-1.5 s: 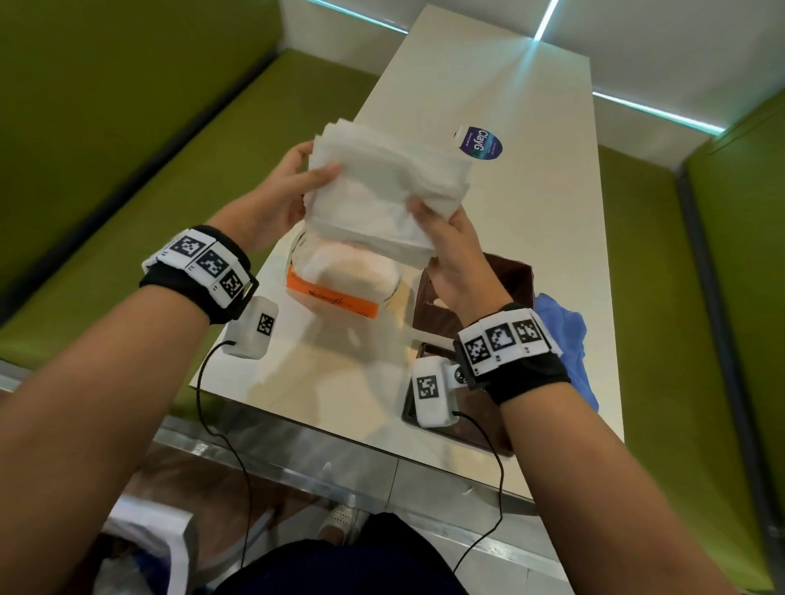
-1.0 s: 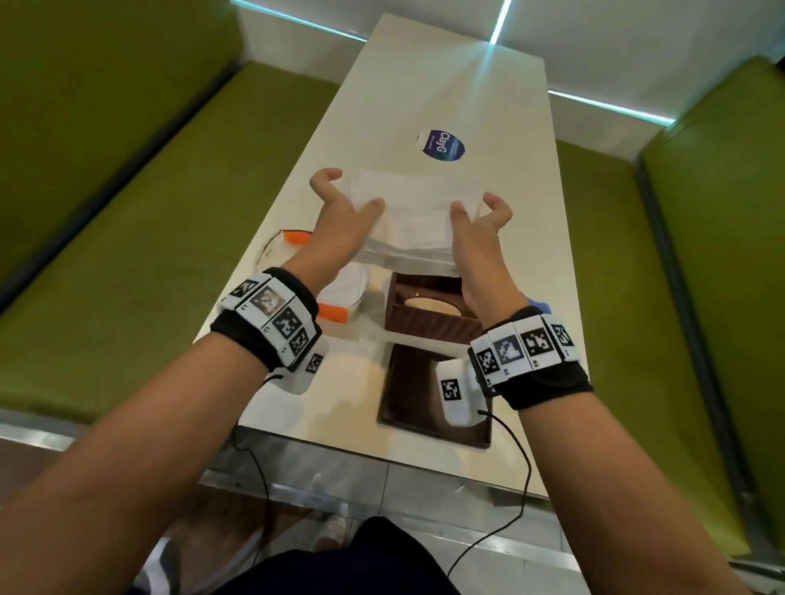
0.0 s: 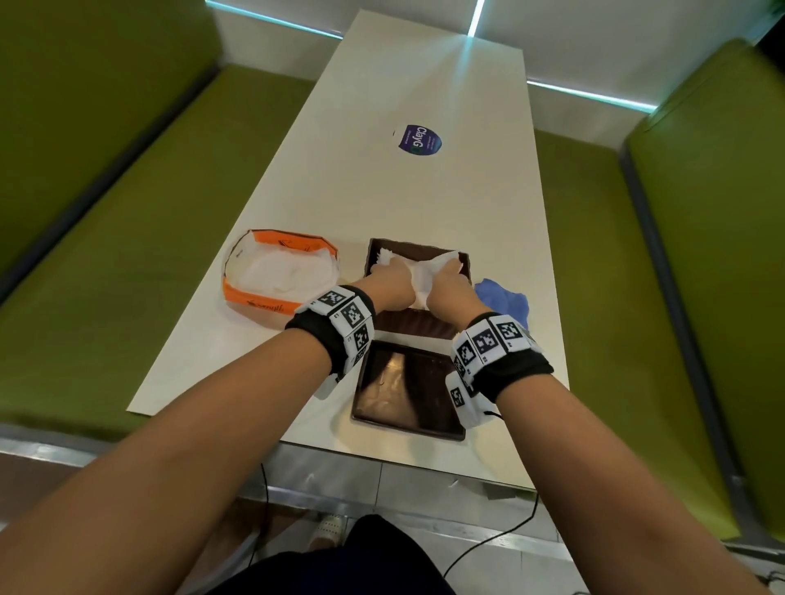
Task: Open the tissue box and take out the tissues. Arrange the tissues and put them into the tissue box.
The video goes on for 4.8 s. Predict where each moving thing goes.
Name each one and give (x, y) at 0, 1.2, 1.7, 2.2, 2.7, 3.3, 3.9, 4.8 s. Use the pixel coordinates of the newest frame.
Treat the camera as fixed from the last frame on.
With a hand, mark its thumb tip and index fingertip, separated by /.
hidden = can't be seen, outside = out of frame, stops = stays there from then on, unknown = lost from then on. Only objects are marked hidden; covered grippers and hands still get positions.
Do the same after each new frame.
first stack of white tissues: (421, 275) (357, 282) stops
second stack of white tissues: (282, 272) (282, 272) (274, 275) (254, 269) (235, 268) (230, 238) (213, 200) (227, 218)
orange tissue wrapper: (281, 277) (281, 277) (282, 278) (269, 284) (258, 292) (250, 285) (233, 278) (220, 267)
left hand: (402, 291)/(388, 264) (272, 272)/(287, 248) (289, 298)/(280, 276) (285, 301)/(277, 289) (269, 285)/(279, 268) (272, 266)/(273, 241) (268, 233)/(265, 197) (320, 217)/(315, 213)
right hand: (438, 289)/(459, 265) (299, 319)/(298, 309) (300, 315)/(305, 317) (299, 302)/(296, 289) (291, 289)/(302, 259) (287, 273)/(312, 246) (281, 269)/(334, 208) (303, 244)/(340, 190)

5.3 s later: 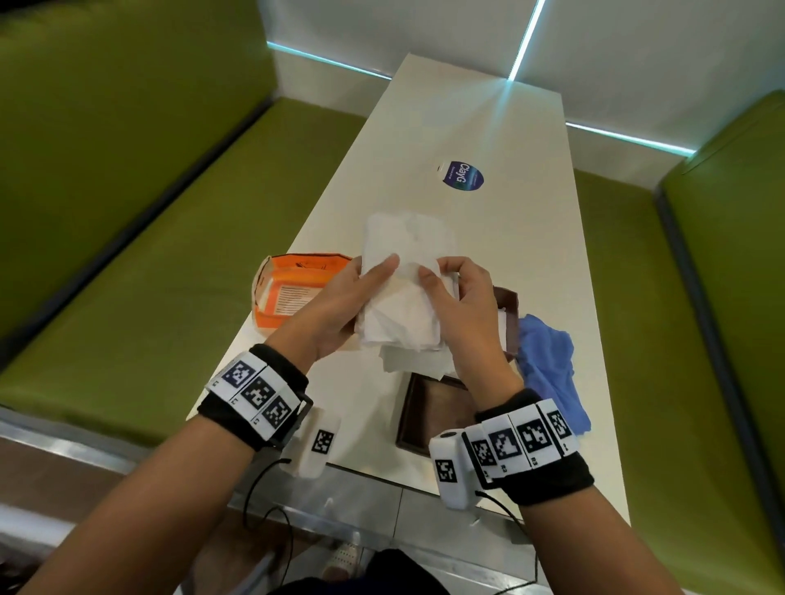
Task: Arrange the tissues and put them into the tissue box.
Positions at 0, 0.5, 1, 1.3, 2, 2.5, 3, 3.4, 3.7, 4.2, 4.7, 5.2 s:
second stack of white tissues: (405, 287) (415, 295) (413, 291) (387, 275) (408, 292) (403, 301) (425, 309) (420, 310) (418, 310) (430, 308) (423, 310) (443, 310)
left hand: (401, 257)/(402, 261) (432, 304)/(407, 257) (403, 280)/(409, 268) (367, 241)/(386, 258) (378, 269)/(389, 280) (387, 286)/(390, 275) (410, 281)/(401, 270) (379, 250)/(410, 274) (428, 289)/(400, 280) (436, 275)/(428, 275) (421, 257)/(410, 258) (429, 263)/(412, 267)
right hand: (421, 268)/(430, 266) (447, 268)/(443, 278) (474, 249)/(473, 257) (446, 293)/(422, 298) (463, 293)/(472, 277) (493, 292)/(488, 275) (461, 274)/(457, 255) (439, 287)/(449, 263) (431, 283)/(443, 255) (448, 274)/(486, 262) (420, 310)/(426, 305) (486, 277)/(484, 284)

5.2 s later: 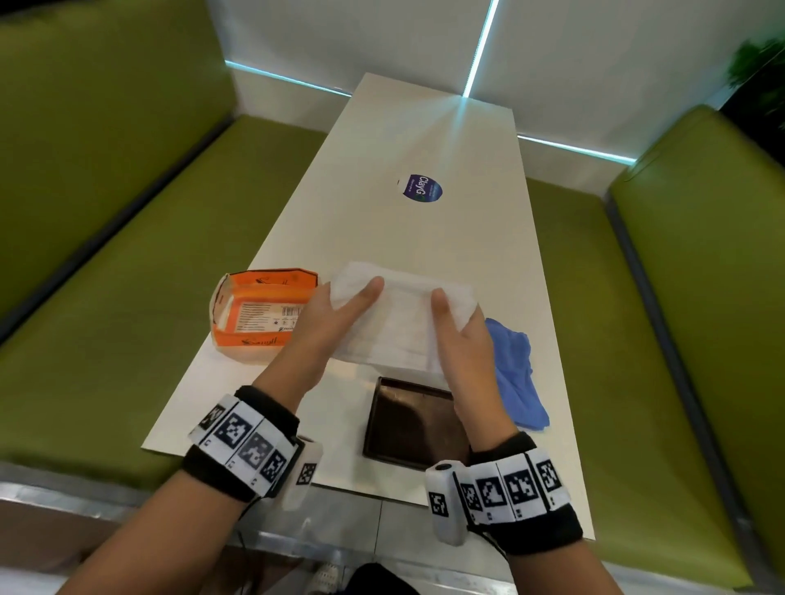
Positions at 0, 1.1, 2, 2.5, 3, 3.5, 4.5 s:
second stack of white tissues: (397, 319) (397, 368) (436, 295) (425, 311) (422, 311) (425, 313) (422, 318)
left hand: (379, 274)/(368, 278) (363, 327)/(363, 331) (388, 288)/(405, 272) (388, 316)/(392, 301) (383, 327)/(390, 306) (393, 329)/(408, 323) (395, 319)/(396, 320)
right hand: (435, 285)/(436, 292) (425, 356)/(422, 349) (468, 303)/(471, 277) (459, 323)/(458, 304) (448, 338)/(451, 298) (448, 340)/(435, 312) (443, 326)/(439, 321)

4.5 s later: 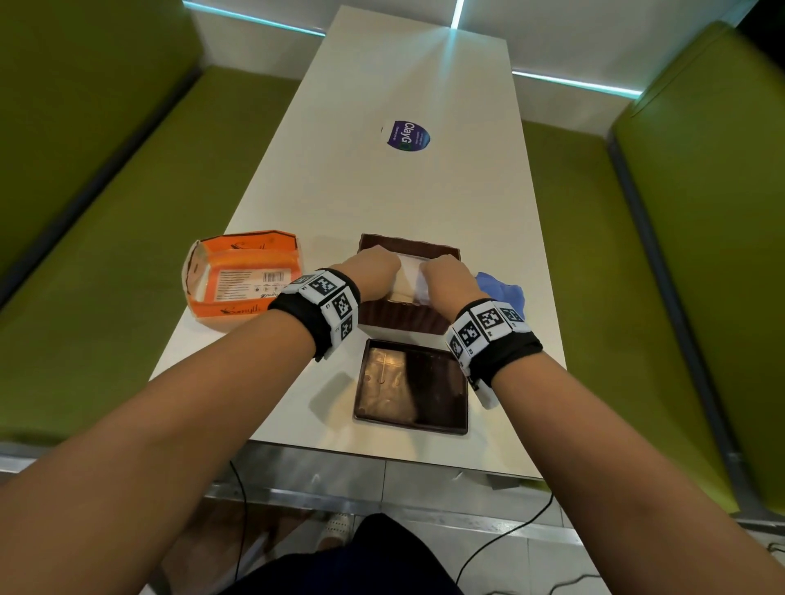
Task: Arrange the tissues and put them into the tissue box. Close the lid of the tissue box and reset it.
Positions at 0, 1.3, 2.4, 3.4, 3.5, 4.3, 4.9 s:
dark brown tissue box lid: (412, 386) (418, 369) (411, 262) (409, 269) (408, 271) (372, 281) hidden
left hand: (380, 278)/(383, 280) (370, 368)/(374, 364) (381, 240)/(361, 227) (384, 247)/(383, 249) (383, 247)/(380, 240) (426, 332)/(393, 237) (395, 351)/(376, 257)
right hand: (432, 283)/(429, 278) (462, 398)/(476, 395) (451, 250)/(466, 263) (433, 257)/(440, 276) (431, 256)/(429, 268) (506, 261)/(433, 287) (461, 287)/(440, 281)

